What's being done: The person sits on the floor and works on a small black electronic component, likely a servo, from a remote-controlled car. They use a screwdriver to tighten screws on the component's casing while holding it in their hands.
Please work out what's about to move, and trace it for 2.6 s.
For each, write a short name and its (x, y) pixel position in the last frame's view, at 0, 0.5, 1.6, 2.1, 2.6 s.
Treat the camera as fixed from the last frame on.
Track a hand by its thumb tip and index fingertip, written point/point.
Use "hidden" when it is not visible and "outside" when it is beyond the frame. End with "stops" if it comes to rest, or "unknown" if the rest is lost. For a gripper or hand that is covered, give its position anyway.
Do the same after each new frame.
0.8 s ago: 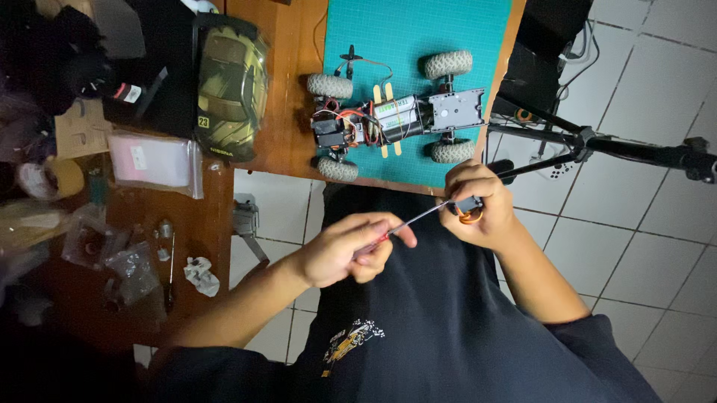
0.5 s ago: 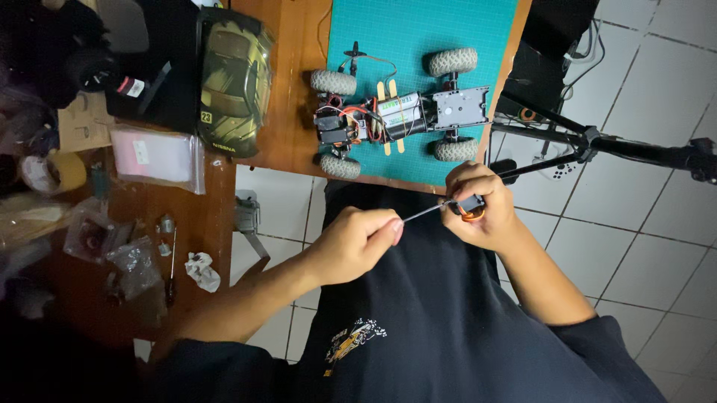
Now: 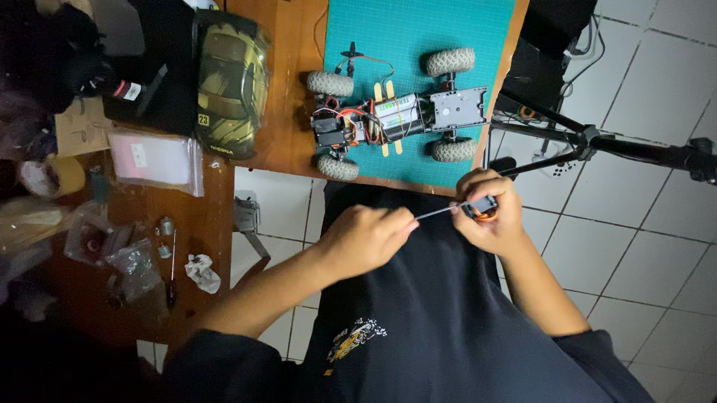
small black servo with orange wires: (482, 207) (533, 185) (511, 188) (515, 188) (462, 214)
red-handled screwdriver: (419, 218) hidden (386, 147) (386, 168) (385, 199)
left hand: (414, 230)/(401, 228) (421, 186)/(411, 184) (407, 171)/(412, 163) (407, 188)/(408, 180) (419, 209)/(406, 209)
right hand: (453, 202)/(477, 194) (505, 183)/(530, 175) (487, 186)/(506, 176) (483, 186)/(505, 177) (430, 216)/(450, 211)

